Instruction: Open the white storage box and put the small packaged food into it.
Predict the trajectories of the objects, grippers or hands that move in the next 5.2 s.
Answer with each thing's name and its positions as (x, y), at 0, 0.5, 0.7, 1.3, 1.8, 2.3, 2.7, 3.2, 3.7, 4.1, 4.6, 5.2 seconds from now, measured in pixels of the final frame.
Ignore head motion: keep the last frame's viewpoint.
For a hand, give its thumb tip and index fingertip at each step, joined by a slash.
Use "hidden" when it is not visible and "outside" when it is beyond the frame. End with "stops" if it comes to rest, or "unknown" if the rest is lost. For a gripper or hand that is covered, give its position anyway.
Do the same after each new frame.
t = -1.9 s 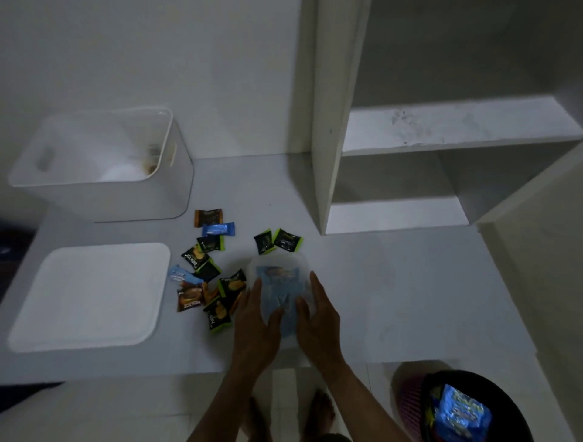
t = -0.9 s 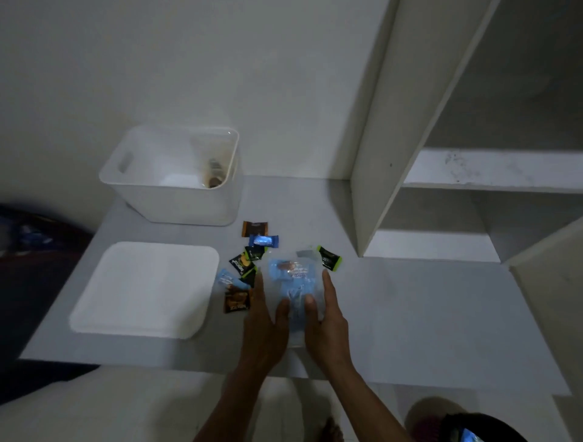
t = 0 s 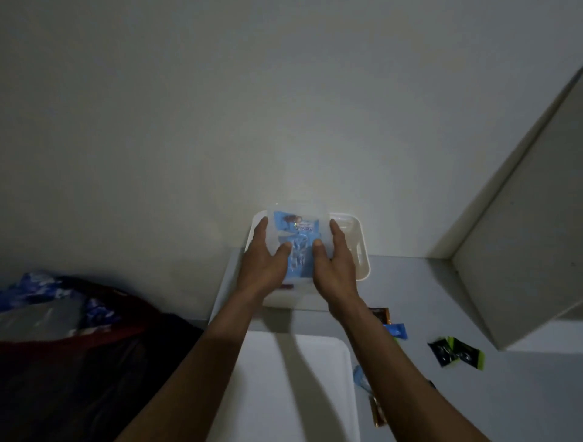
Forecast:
clear tub of light blue snacks: (298, 242) (287, 246) (286, 254) (283, 258) (285, 253) stops
clear tub of blue and red snacks: (295, 278) (285, 272) (284, 281) (281, 284) hidden hidden hidden hidden hidden hidden hidden hidden
bunch of black and green snack packets: (457, 353) (457, 353) (457, 353) (457, 353) (457, 353) (457, 353) (457, 353) (451, 352) (429, 383) (425, 372) (412, 385) (419, 383)
bunch of mixed snack packets: (372, 396) (372, 396) (372, 396) (372, 396) (372, 396) (372, 396) (372, 396) (390, 404) (375, 398) (367, 382) (382, 391) (391, 382)
left hand: (286, 240)/(266, 216) (284, 244)/(268, 227) (282, 254)/(267, 239) (282, 257)/(266, 236) (280, 238)/(268, 218) (357, 330)/(341, 300) (421, 396)/(392, 372) (436, 411)/(399, 384) (405, 409)/(389, 389) (400, 388)/(381, 369) (408, 381)/(395, 372) (416, 376)/(400, 366)
right hand: (319, 239)/(334, 219) (300, 243)/(311, 231) (294, 253)/(307, 239) (289, 258)/(303, 242) (298, 246)/(312, 230) (445, 329)/(458, 314) (488, 386)/(497, 369) (438, 360)/(433, 340) (427, 410)/(421, 389) (418, 387)/(411, 368) (425, 385)/(427, 375) (431, 382)/(431, 365)

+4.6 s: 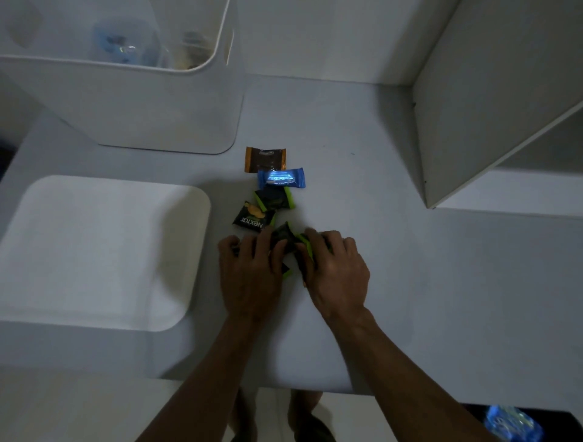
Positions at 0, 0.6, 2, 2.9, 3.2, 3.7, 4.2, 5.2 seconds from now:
shiny blue snack packet: (281, 178) (281, 178) (281, 178) (281, 178) (281, 178) (283, 173) (274, 186) (286, 207)
brown and orange snack packet: (266, 159) (266, 159) (266, 159) (266, 159) (266, 159) (269, 152) (259, 170) hidden
black cookie snack packets: (254, 217) (254, 217) (254, 217) (254, 217) (272, 227) (287, 215) (310, 209) (319, 219)
bunch of black and green snack packets: (301, 246) (304, 244) (163, 49) hidden hidden hidden hidden hidden
bunch of mixed snack packets: (261, 252) (268, 242) (178, 80) hidden hidden hidden hidden hidden
left hand: (277, 240)/(265, 229) (279, 233)/(263, 220) outside (221, 186)/(218, 162) (266, 173)/(261, 152) (281, 179)/(286, 158) (276, 196)/(271, 176) (289, 217)/(279, 194)
right hand: (304, 246)/(313, 233) (304, 241)/(315, 221) outside (301, 219)/(332, 200) (250, 228)/(295, 208) (283, 215)/(311, 202) (300, 208)/(316, 200) (315, 214)/(326, 205)

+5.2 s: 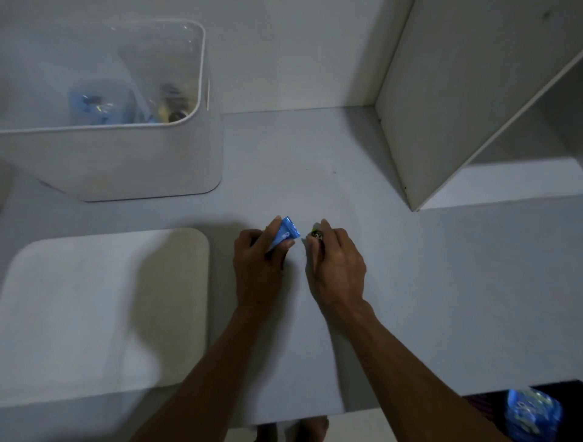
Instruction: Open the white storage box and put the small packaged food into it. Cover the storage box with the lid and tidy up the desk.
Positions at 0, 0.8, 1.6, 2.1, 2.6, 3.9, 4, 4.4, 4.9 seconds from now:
white storage box lid: (102, 314) (102, 314) (102, 314) (102, 314) (102, 314) outside outside outside (58, 57)
shiny blue snack packet: (283, 233) outside (85, 100) hidden hidden hidden hidden hidden hidden
black cookie snack packets: (317, 239) outside (122, 93) hidden hidden hidden hidden hidden hidden
left hand: (288, 243)/(275, 222) outside (52, 34)/(60, 35) outside outside outside outside outside (2, 84)/outside
right hand: (313, 235)/(321, 225) outside (148, 21)/(172, 33) (86, 17)/(149, 12) (127, 330)/(173, 296) (20, 341)/(148, 280) outside/(132, 225) (24, 89)/(162, 64) (130, 65)/(206, 56)

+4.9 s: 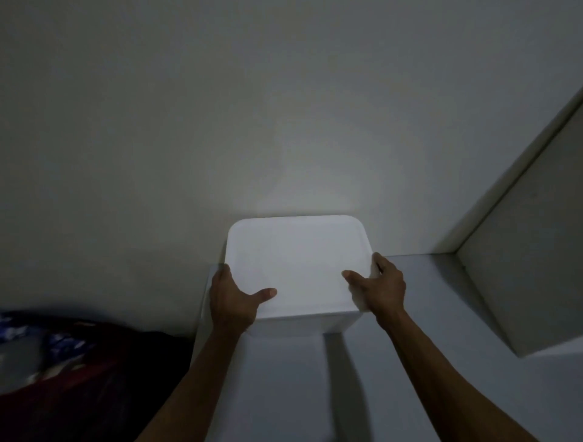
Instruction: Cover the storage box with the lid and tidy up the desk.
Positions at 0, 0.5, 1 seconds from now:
left hand: (276, 288)/(227, 265) (272, 281)/(230, 266) (270, 277)/(227, 264)

